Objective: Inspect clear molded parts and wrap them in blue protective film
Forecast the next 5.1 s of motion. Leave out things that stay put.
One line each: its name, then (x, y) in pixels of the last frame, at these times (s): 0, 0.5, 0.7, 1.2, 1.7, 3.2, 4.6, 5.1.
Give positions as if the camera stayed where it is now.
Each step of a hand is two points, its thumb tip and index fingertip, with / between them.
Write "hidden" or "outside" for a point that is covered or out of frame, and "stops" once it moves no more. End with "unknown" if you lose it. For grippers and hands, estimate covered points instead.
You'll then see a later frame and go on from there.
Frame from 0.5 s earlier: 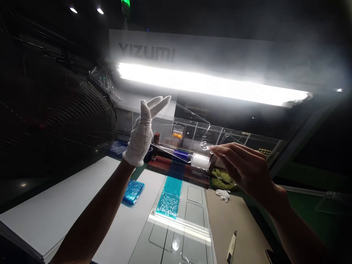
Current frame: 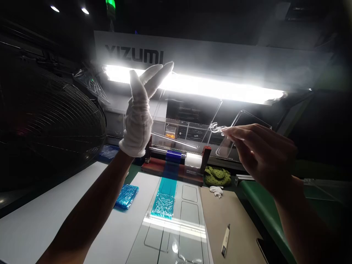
clear rectangular molded plate: (183, 121) (167, 142) (157, 179) (153, 238) (161, 231) (170, 240) hidden hidden
clear rectangular molded plate: (245, 139) (226, 151) (205, 190) (191, 242) (197, 241) (206, 248) (211, 202) (210, 203)
small clear plastic sprue: (215, 128) (195, 144) (181, 182) (170, 224) (177, 228) (186, 236) hidden hidden
right hand: (229, 139)/(223, 137) (208, 155)/(202, 152) (194, 186)/(188, 189) (179, 222)/(175, 232) outside/(190, 201) outside/(195, 208) (211, 211)/(210, 189) unknown

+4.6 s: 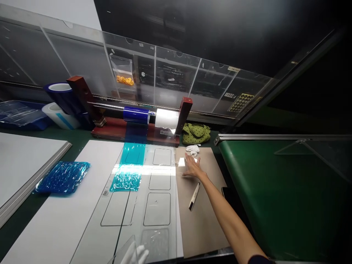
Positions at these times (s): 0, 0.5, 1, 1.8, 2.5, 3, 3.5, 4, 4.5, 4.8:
white utility knife: (194, 197) hidden hidden hidden hidden hidden hidden (215, 230) (209, 224) (209, 224)

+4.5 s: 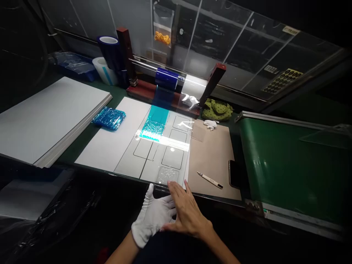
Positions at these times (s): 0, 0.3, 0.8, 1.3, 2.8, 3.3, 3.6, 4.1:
clear rectangular molded plate: (167, 200) (168, 196) (173, 157) stops
clear rectangular molded plate: (198, 134) (198, 134) (198, 134) (198, 134) (186, 199) (178, 227) (174, 237) (176, 240)
small clear plastic sprue: hidden hidden hidden hidden (207, 210) outside outside outside
left hand: (152, 184)/(181, 190) (152, 178)/(178, 185) (158, 180)/(171, 190) (149, 168)/(162, 176) (191, 214)/(192, 187) outside/(202, 253) outside outside
right hand: (162, 229)/(167, 182) (164, 209)/(167, 174) (172, 164)/(174, 146) (195, 137)/(196, 133) (222, 207)/(211, 205) outside outside outside

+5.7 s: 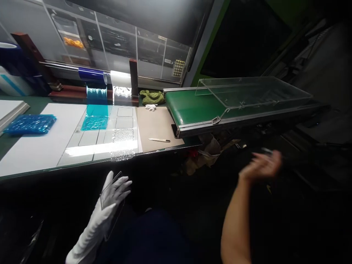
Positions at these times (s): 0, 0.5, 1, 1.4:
clear rectangular molded plate: (112, 205) (116, 200) (120, 195) (124, 191)
white utility knife: (159, 139) (159, 139) (155, 140) (145, 184)
right hand: (273, 167)/(278, 158) (163, 147)/(163, 147) (151, 137)/(150, 140) (138, 184)/(138, 191)

